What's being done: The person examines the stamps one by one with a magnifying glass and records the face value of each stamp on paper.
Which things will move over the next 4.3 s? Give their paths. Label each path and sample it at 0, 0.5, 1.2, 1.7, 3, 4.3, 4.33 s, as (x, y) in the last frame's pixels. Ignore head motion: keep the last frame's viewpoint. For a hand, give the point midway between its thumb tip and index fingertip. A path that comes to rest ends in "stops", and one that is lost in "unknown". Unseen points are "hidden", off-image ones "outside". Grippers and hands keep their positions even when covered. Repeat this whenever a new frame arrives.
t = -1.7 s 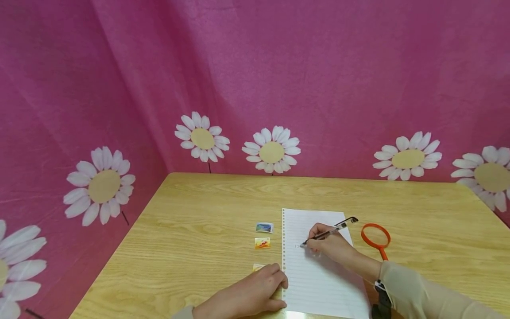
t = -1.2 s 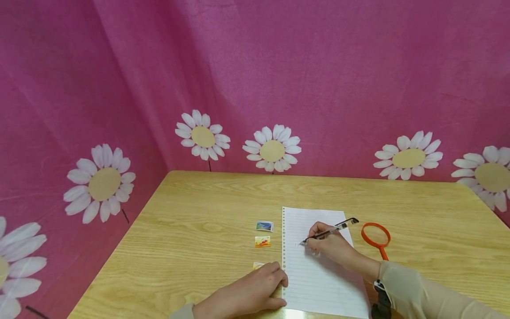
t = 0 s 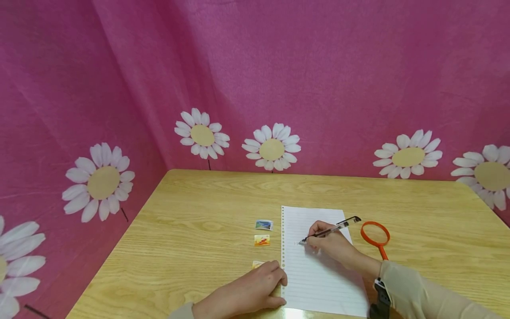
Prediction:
black and clear pen: (330, 229) (332, 229) (342, 230) (355, 231) (395, 230) (442, 234) (442, 234)
right hand: (309, 237) (311, 234) (318, 235) (329, 234) (362, 229) (399, 228) (399, 228)

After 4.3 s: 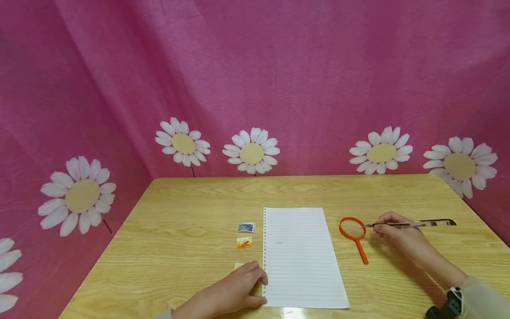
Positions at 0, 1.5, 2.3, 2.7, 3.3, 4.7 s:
black and clear pen: (410, 224) (418, 223) (411, 232) (403, 242) (388, 251) (391, 248)
left hand: (269, 288) (269, 288) (269, 288) (269, 288) (269, 289) (239, 239)
right hand: (373, 222) (379, 219) (386, 214) (388, 213) (373, 222) (371, 229)

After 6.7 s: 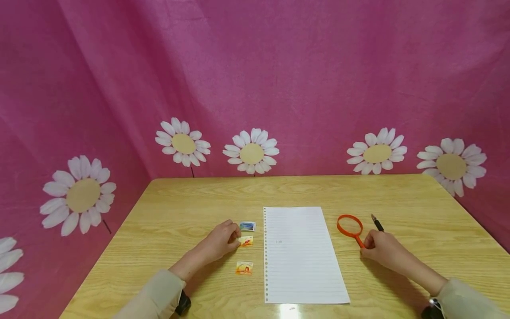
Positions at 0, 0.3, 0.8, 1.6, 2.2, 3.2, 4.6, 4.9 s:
orange magnifying glass: (355, 235) (356, 234) (357, 229) (350, 229) (345, 231) (322, 232) (292, 233) (286, 234)
right hand: (361, 246) (363, 244) (367, 240) (362, 238) (358, 238) (336, 237) (307, 235) (301, 235)

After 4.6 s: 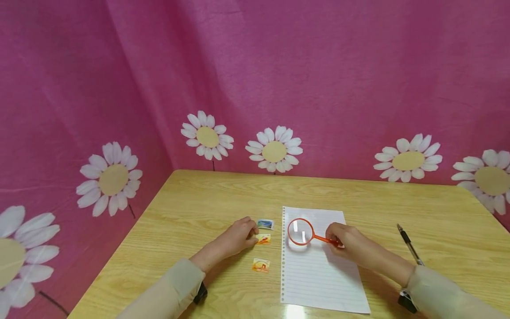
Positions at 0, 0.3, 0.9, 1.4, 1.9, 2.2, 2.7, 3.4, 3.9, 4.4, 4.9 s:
orange magnifying glass: (312, 236) (306, 236) (292, 239) (285, 240) (285, 239) (285, 240) (285, 240) (294, 240) (302, 238) (312, 238) (324, 238)
right hand: (329, 239) (323, 239) (308, 241) (302, 241) (301, 240) (301, 240) (302, 241) (310, 241) (318, 239) (328, 240) (340, 241)

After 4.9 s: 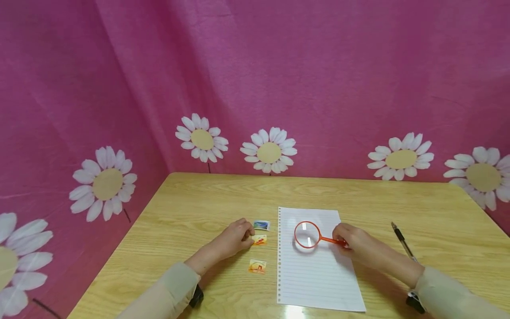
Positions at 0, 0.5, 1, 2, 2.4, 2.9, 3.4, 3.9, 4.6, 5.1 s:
orange magnifying glass: (319, 237) (331, 238) (342, 238) (363, 242) (372, 244) (375, 240) (377, 235) (378, 237) (371, 243) (370, 244)
right hand: (335, 240) (343, 240) (355, 243) (374, 247) (385, 249) (390, 248) (388, 246) (388, 247) (379, 257) (377, 259)

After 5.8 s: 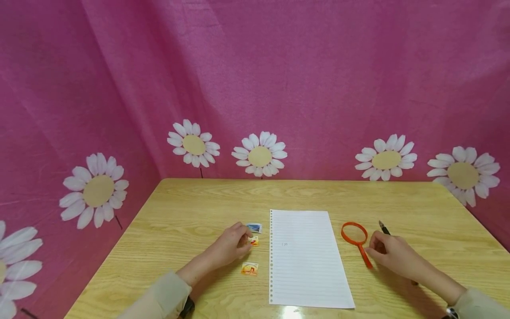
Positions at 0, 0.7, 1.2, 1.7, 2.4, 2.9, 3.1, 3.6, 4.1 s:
black and clear pen: (397, 251) (397, 251) (397, 251) (397, 252) (400, 251) (403, 252) (403, 253) (397, 253) (408, 228)
left hand: (255, 239) (266, 259) (272, 275) (276, 286) stops
right hand: (366, 247) (375, 232) (380, 227) (381, 227) (383, 226) (384, 224) (386, 227) (393, 231) (386, 224)

